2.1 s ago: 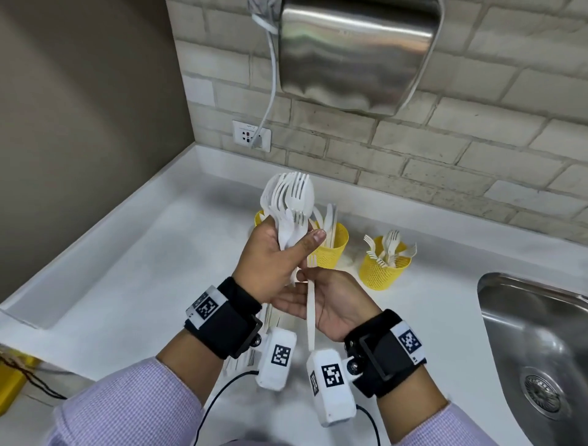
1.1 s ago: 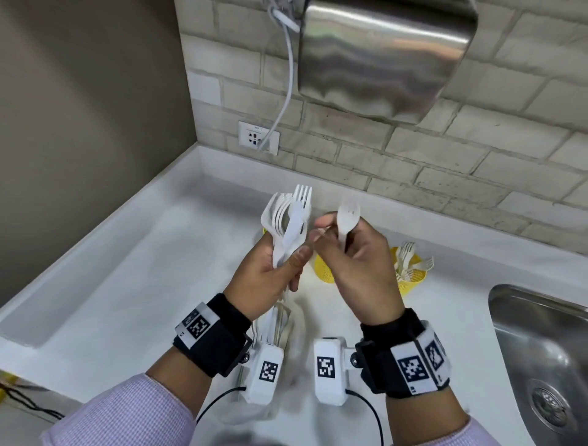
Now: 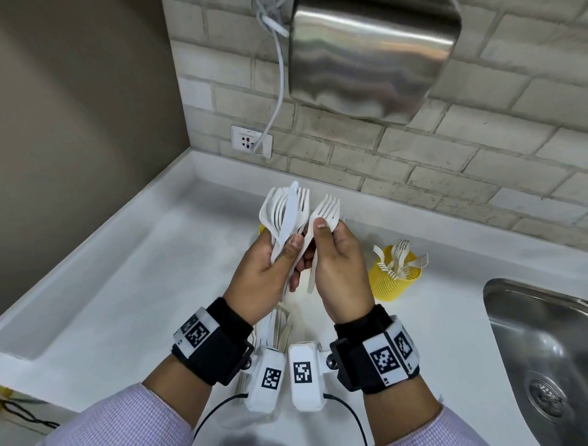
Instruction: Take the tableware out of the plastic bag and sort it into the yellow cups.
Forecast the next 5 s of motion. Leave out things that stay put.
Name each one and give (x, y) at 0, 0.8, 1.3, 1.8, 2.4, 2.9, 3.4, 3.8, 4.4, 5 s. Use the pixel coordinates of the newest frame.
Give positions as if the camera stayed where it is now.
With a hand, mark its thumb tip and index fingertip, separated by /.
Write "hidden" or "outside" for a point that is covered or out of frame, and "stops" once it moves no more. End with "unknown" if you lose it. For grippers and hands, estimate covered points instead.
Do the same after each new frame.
bunch of mixed white plastic cutlery: (284, 234) (285, 236) (285, 240) (280, 236) (286, 237) (281, 237) (282, 237) (284, 239) (286, 241) (283, 250)
bunch of white plastic forks: (322, 232) (352, 218) (350, 218) (357, 217) (332, 229) (395, 204) (322, 237) (343, 221) (359, 219) (367, 208)
left hand: (298, 232)/(305, 241) (300, 236)/(308, 247) (301, 242)/(301, 252) (301, 240)/(298, 253) (305, 236)/(311, 241) (294, 233)/(294, 250) (295, 244)/(300, 229) (293, 242)/(294, 244) (297, 247)/(291, 254) (307, 263)/(294, 279)
right hand: (316, 216)/(306, 235) (336, 203)/(334, 215) (324, 218)/(323, 205) (341, 210)/(337, 199) (329, 214)/(312, 226) (386, 189)/(374, 207) (300, 232)/(300, 231) (315, 213)/(323, 223) (352, 197)/(346, 205) (340, 205)/(338, 207)

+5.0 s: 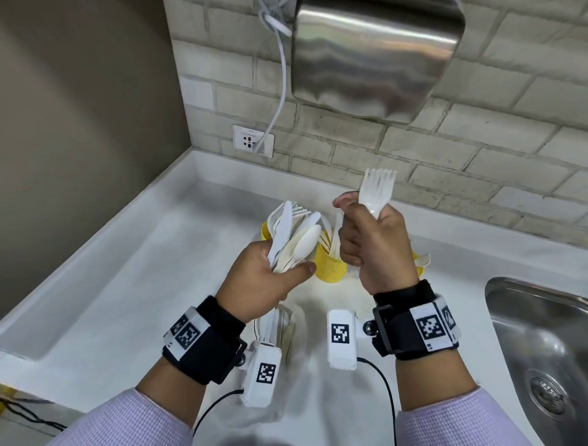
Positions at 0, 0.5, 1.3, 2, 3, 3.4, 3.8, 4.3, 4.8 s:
bunch of mixed white plastic cutlery: (288, 250) (287, 253) (295, 255) (308, 266) (302, 268) (301, 271) (294, 265) (291, 258) (294, 246)
bunch of white plastic forks: (371, 208) (349, 215) (348, 195) (371, 189) (364, 214) (358, 217) (349, 217) (347, 210) (362, 199)
left hand: (311, 263)/(298, 279) (303, 275)/(289, 278) (304, 282)/(299, 276) (313, 290)/(315, 287) (307, 304)/(310, 293) (298, 311)/(312, 298) (294, 308)/(313, 290) (289, 295)/(302, 282) (300, 274)/(296, 271)
right hand: (344, 204)/(342, 207) (326, 212)/(318, 217) (325, 186)/(323, 201) (345, 185)/(335, 204) (338, 240)/(308, 227) (328, 265)/(322, 243) (316, 247)/(290, 224) (318, 236)/(324, 243) (331, 208)/(328, 207)

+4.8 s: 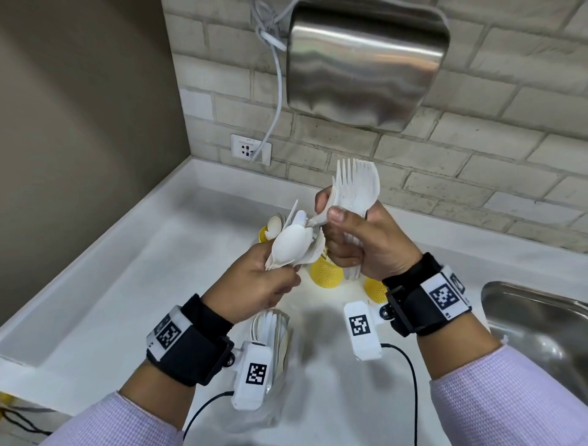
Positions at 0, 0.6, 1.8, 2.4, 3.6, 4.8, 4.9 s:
bunch of mixed white plastic cutlery: (289, 250) (297, 255) (278, 242) (289, 247) (299, 262) (274, 271) (273, 270)
bunch of white plastic forks: (353, 204) (354, 202) (351, 224) (369, 228) (371, 202) (340, 242) (345, 236)
left hand: (295, 277)/(291, 274) (300, 273)/(309, 257) (297, 245)/(299, 238) (304, 251)/(309, 249) (319, 275)/(309, 283) (297, 247)/(302, 248) (297, 244)/(302, 247)
right hand: (323, 212)/(321, 212) (330, 188)/(331, 209) (328, 217)/(325, 221) (362, 199)/(353, 218) (330, 197)/(318, 212) (298, 228)/(303, 236) (298, 223)/(306, 236)

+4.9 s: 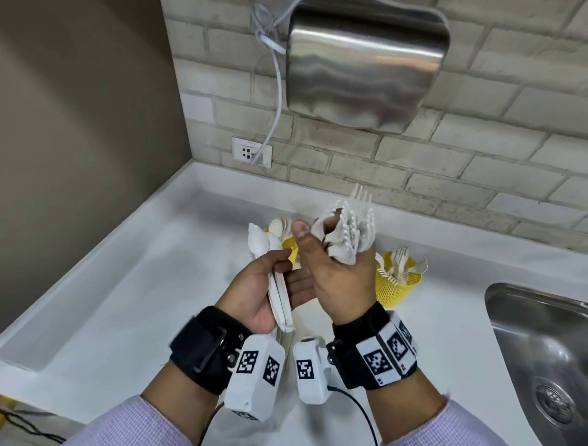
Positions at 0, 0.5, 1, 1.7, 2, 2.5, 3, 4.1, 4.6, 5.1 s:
bunch of mixed white plastic cutlery: (274, 274) (263, 258) (275, 255) (283, 255) (289, 252) (296, 256) (317, 259) (402, 278) stops
bunch of white plastic forks: (345, 239) (380, 235) (408, 259) (431, 229) (420, 233) (424, 235) (482, 244) (467, 227) (441, 244) (441, 243)
left hand: (297, 248)/(302, 250) (284, 244)/(297, 252) (294, 256)/(295, 275) (303, 260)/(282, 278) (313, 257)/(285, 274) (314, 261)/(298, 281) (336, 267)/(324, 282) (396, 283)/(396, 275) stops
right hand: (297, 227)/(306, 239) (345, 219)/(356, 249) (381, 242)/(383, 254) (411, 216)/(410, 242) (397, 221)/(394, 246) (401, 223)/(401, 246) (470, 224)/(453, 249) (437, 220)/(429, 240) (413, 235)/(414, 249) (423, 233)/(415, 249)

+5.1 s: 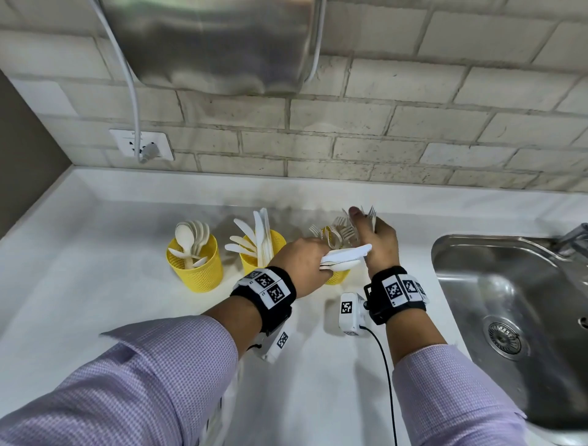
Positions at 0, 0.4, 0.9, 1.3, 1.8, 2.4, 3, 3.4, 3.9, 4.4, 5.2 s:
bunch of mixed white plastic cutlery: (334, 261) (332, 258) (305, 239) (260, 251) (204, 280) (179, 282) (172, 267) (182, 271) (172, 262) (162, 261) (175, 271)
bunch of white plastic forks: (360, 226) (340, 230) (330, 244) (320, 257) stops
bunch of white plastic knives: hidden hidden hidden hidden hidden hidden (138, 275) (151, 277) (154, 276) (232, 247) (189, 263)
left hand: (328, 268)/(329, 260) (327, 266)/(325, 263) (315, 244)/(305, 256) (286, 256)/(270, 272) (227, 292)/(232, 294) (199, 289)/(184, 296) (186, 275)/(169, 262) (203, 291)/(203, 273) (166, 259)/(191, 250) (163, 264)/(171, 264) (176, 279)/(184, 270)
right hand: (350, 208)/(348, 226) (340, 219)/(341, 209) (319, 241)/(337, 205) (317, 240)/(337, 202) (164, 299)/(181, 251) (191, 252)/(202, 229) (197, 248)/(200, 224) (199, 243)/(195, 216) (197, 238)/(201, 236) (289, 188)/(271, 193) (229, 214)/(236, 220)

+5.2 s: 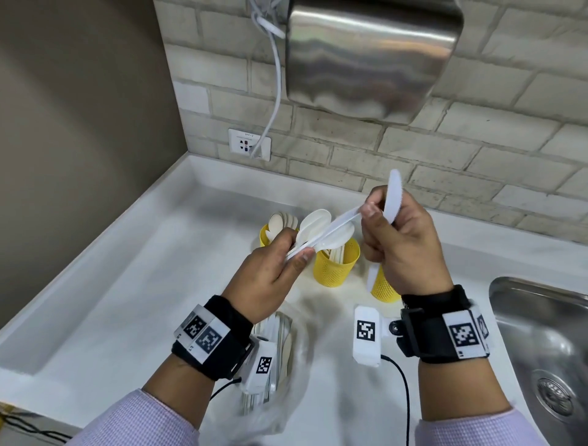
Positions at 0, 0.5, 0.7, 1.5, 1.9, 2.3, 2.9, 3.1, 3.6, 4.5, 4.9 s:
bunch of mixed white plastic cutlery: (303, 244) (303, 242) (302, 239) (301, 236) (290, 232) (292, 230) (294, 229) (291, 228) (290, 228) (293, 233) (301, 232)
bunch of white plastic knives: (385, 225) (398, 228) (432, 224) (399, 221) (423, 216) (407, 208) (344, 227) (338, 242) stops
single white plastic fork: hidden hidden hidden hidden hidden hidden hidden hidden (285, 226) (330, 208) (362, 232)
left hand: (309, 248)/(305, 246) (310, 247)/(306, 247) (307, 247)/(300, 246) (304, 242)/(298, 229) (297, 239)/(289, 228) (301, 232)/(310, 224) (297, 232)/(304, 242) (293, 232)/(303, 236) (290, 230)/(300, 240) (292, 241)/(300, 244) (297, 240)/(306, 250)
right hand: (362, 207)/(368, 212) (423, 201)/(408, 205) (460, 196)/(436, 202) (364, 215)/(370, 212) (433, 194)/(420, 195) (406, 180)/(402, 190) (335, 204)/(337, 221) (336, 197)/(340, 196) (314, 204)/(310, 203) (366, 180)/(375, 179) (344, 209)/(349, 207)

